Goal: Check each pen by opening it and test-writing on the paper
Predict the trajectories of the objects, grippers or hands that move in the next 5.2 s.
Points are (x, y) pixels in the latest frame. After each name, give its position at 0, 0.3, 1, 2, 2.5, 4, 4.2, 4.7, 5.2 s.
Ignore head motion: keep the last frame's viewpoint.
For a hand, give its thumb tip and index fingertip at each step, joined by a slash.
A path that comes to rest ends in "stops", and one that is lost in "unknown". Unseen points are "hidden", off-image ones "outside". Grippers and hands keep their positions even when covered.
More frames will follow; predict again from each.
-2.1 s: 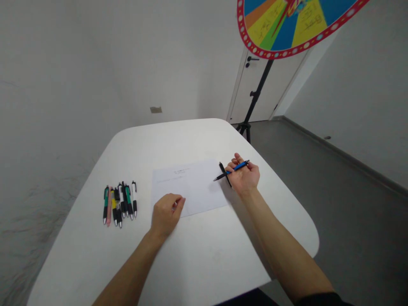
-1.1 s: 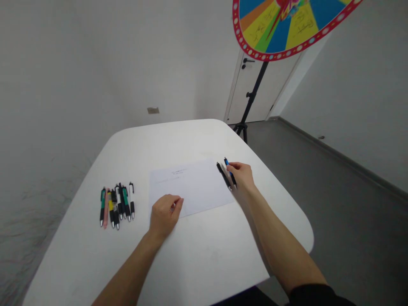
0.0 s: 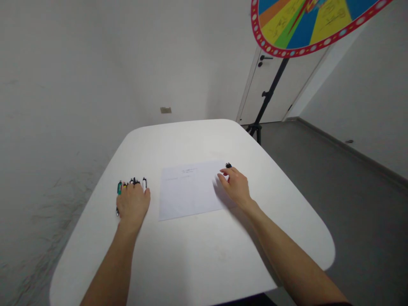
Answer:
white pen barrel with black clip: (145, 185) (159, 177) (211, 182) (212, 182) (211, 183) (212, 182) (212, 181) (215, 180) (217, 179)
silver pen tip cone: hidden hidden (188, 189) (190, 190) (189, 191) (190, 190) (189, 189) (189, 189) (179, 188)
left hand: (147, 188)/(141, 191) (158, 182)/(156, 187) (188, 190)/(188, 190) (189, 192)/(189, 190) (190, 192)/(189, 191) (186, 190)/(188, 196) (188, 190)/(188, 192) (188, 191)/(189, 190) (181, 188)/(182, 187)
right hand: (219, 174)/(218, 173) (207, 182)/(205, 181) (202, 181)/(204, 183) (201, 183)/(198, 185) (200, 184)/(197, 187) (201, 183)/(199, 185) (201, 183)/(199, 185) (201, 185)/(203, 183) (203, 182)/(206, 182)

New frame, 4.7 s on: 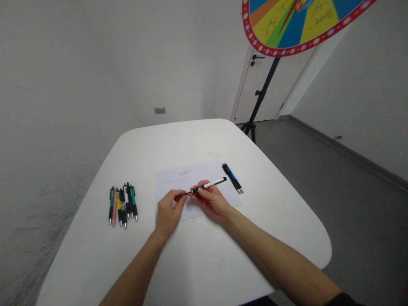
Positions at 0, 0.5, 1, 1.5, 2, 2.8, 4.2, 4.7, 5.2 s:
white pen barrel with black clip: (212, 184) (214, 182) (214, 182) (211, 184) (215, 183) (217, 182) (223, 178) (222, 179) (218, 179)
black rubber pen grip: (196, 190) (198, 187) (197, 188) (196, 190) (202, 188) (203, 187) (207, 181) (207, 182) (204, 185)
silver pen tip cone: (186, 194) (176, 193) hidden hidden hidden hidden (175, 192) stops
small metal pen spring: hidden (191, 190) (190, 191) (188, 193) (186, 193) (178, 192) stops
thin pen ink refill: hidden hidden hidden hidden (193, 190) (196, 189) (175, 179) (185, 187) (184, 187)
left hand: (185, 195)/(186, 195) (177, 193)/(178, 191) (174, 193)/(178, 191) (186, 195)/(187, 194) (183, 194)/(185, 195) (179, 194)/(177, 198) (163, 186)/(164, 187) (184, 198)/(187, 201) (189, 203)/(189, 206)
right hand: (198, 189)/(200, 187) (199, 185)/(203, 185) (199, 187)/(202, 185) (197, 189)/(199, 187) (200, 187)/(205, 184) (202, 186)/(208, 183) (207, 180)/(212, 179) (206, 181)/(210, 180) (203, 184)/(206, 182)

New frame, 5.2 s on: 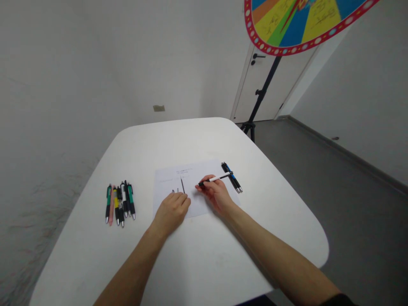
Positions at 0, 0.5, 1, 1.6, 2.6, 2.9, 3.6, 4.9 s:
white pen barrel with black clip: (217, 178) (198, 177) (197, 170) (202, 169) (209, 170) (207, 177) (220, 170) (202, 178)
black rubber pen grip: (203, 184) (195, 185) (192, 181) (198, 183) (201, 184) (195, 190) (189, 188) (191, 189)
left hand: (187, 202)/(188, 205) (186, 203)/(187, 206) (186, 203)/(186, 205) (190, 202)/(191, 194) (189, 195)/(188, 185) (190, 194)/(188, 186) (186, 190)/(188, 191) (193, 194)/(194, 194)
right hand: (202, 183)/(205, 181) (194, 190)/(189, 184) (191, 183)/(189, 179) (197, 184)/(197, 183) (201, 184)/(201, 179) (197, 189)/(200, 183) (214, 169)/(213, 170) (200, 184)/(198, 174)

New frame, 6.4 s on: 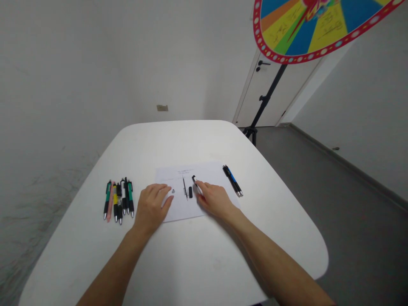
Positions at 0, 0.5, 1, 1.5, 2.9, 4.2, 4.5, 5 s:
white pen barrel with black clip: (198, 187) (204, 181) (212, 175) (212, 179) (219, 179) (218, 181) stops
black rubber pen grip: (191, 192) (190, 192) (197, 190) (191, 189) (206, 180) (204, 182) (203, 183) (206, 181)
left hand: (171, 195)/(172, 190) (196, 205)/(197, 194) (195, 196)/(199, 197) (187, 190)/(187, 188) (191, 192)/(188, 187) (194, 184)/(194, 187) (195, 185)/(194, 186) (180, 180)/(177, 181)
right hand: (200, 194)/(196, 185) (205, 187)/(201, 177) (210, 179)/(213, 166) (206, 182)/(209, 180) (211, 177)/(215, 178) (209, 178)/(212, 180) stops

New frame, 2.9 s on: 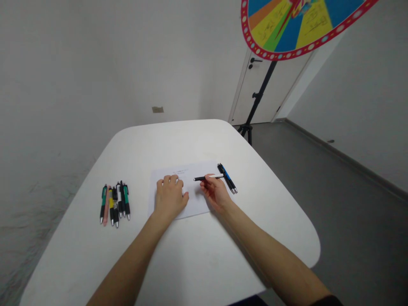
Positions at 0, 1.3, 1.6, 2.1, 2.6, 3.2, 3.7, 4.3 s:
thin pen ink refill: (177, 186) (177, 186) (177, 186) (177, 186) (182, 184) (188, 181) (177, 186) (191, 181)
left hand: (186, 191)/(183, 187) (187, 184)/(188, 186) (189, 184)/(188, 186) (174, 180)/(172, 181) (185, 186)/(181, 185) (184, 187)/(183, 187) (176, 188)/(178, 189) (192, 187)/(190, 171)

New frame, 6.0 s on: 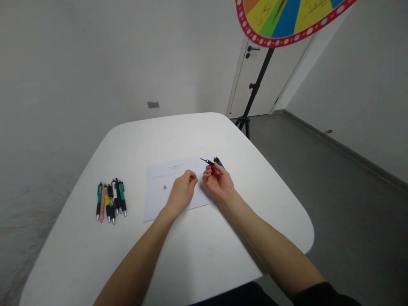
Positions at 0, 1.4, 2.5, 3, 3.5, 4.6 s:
white pen barrel with black clip: (217, 167) (192, 183) (191, 184) (193, 183) (194, 184) (192, 185)
black rubber pen grip: (211, 164) (185, 180) (184, 182) (186, 181) (186, 180) (182, 185)
silver pen tip cone: (165, 187) hidden hidden hidden hidden (174, 186)
left hand: (196, 179)/(198, 178) (177, 180)/(176, 175) (175, 181)/(172, 180) (168, 181)/(166, 176) (167, 186)/(168, 186) (175, 184)/(173, 184)
right hand: (210, 162)/(213, 165) (190, 183)/(183, 179) (190, 184)/(183, 181) (191, 183)/(184, 180) (191, 183)/(185, 181) (190, 185)/(185, 184)

